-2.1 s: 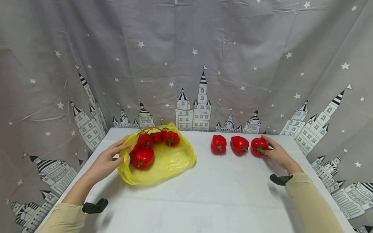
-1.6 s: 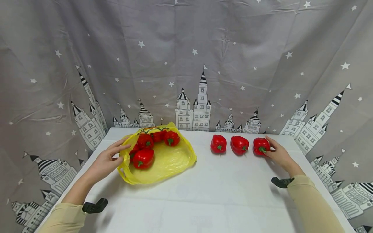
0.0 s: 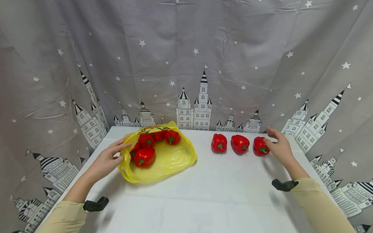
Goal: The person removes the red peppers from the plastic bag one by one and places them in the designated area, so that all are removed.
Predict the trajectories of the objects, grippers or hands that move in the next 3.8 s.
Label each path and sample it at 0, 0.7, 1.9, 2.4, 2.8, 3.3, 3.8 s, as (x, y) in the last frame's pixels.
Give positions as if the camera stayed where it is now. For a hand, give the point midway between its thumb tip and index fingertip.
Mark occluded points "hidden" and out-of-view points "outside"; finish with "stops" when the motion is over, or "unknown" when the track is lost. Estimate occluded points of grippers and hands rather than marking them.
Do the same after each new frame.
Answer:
right hand: (258, 133) (221, 136) (165, 153) (153, 153) (147, 155) (142, 155) (139, 155)

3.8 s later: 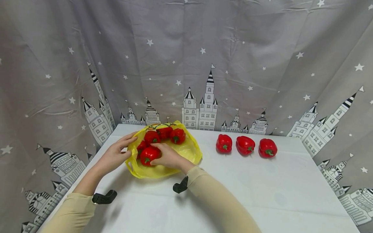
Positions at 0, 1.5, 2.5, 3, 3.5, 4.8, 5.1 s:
red bell pepper: (150, 156) (152, 160) (166, 159) (178, 157) (198, 153) (266, 146) (280, 142)
right hand: (144, 153) (144, 158) (159, 156) (171, 154) (192, 151) (259, 144) (272, 140)

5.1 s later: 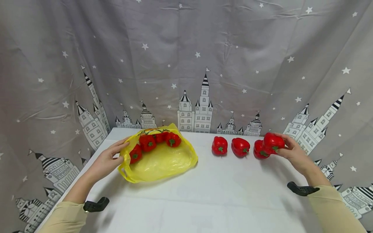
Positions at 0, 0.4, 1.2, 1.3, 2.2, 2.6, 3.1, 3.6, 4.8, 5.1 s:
red bell pepper: (274, 143) (284, 144) (282, 154) stops
right hand: (266, 141) (276, 141) (278, 151) (278, 152) (283, 151) (289, 154) (289, 148) (270, 142) (204, 148) (191, 152)

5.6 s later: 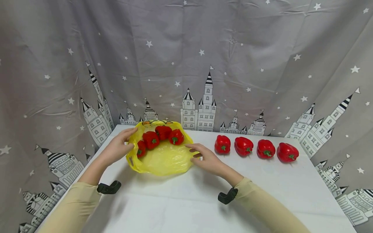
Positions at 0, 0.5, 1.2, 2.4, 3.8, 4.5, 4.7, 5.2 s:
red bell pepper: (177, 137) (177, 137) (176, 137) (172, 145) (170, 153) (170, 153) (171, 152) (184, 153)
right hand: (181, 152) (171, 149) (171, 137) (166, 142) (163, 150) (163, 150) (165, 150) (176, 151)

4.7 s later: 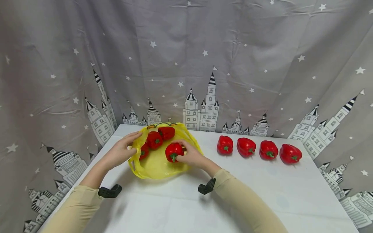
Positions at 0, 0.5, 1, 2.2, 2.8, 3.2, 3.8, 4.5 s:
red bell pepper: (174, 152) (187, 153) (205, 157) (226, 167) stops
right hand: (168, 150) (179, 151) (198, 155) (218, 164) (218, 164) (219, 163) (228, 161) (211, 155)

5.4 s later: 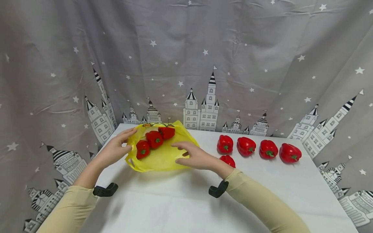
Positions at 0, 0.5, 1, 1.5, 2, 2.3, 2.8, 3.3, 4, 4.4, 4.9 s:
red bell pepper: (143, 150) (143, 150) (143, 150) (141, 152) (142, 153) (142, 154) (141, 155) (147, 158) (153, 160) stops
left hand: (129, 137) (129, 138) (127, 140) (126, 145) (126, 144) (126, 144) (124, 145) stops
right hand: (166, 153) (153, 150) (144, 146) (138, 147) (137, 150) (137, 150) (134, 150) (141, 154) (148, 157) stops

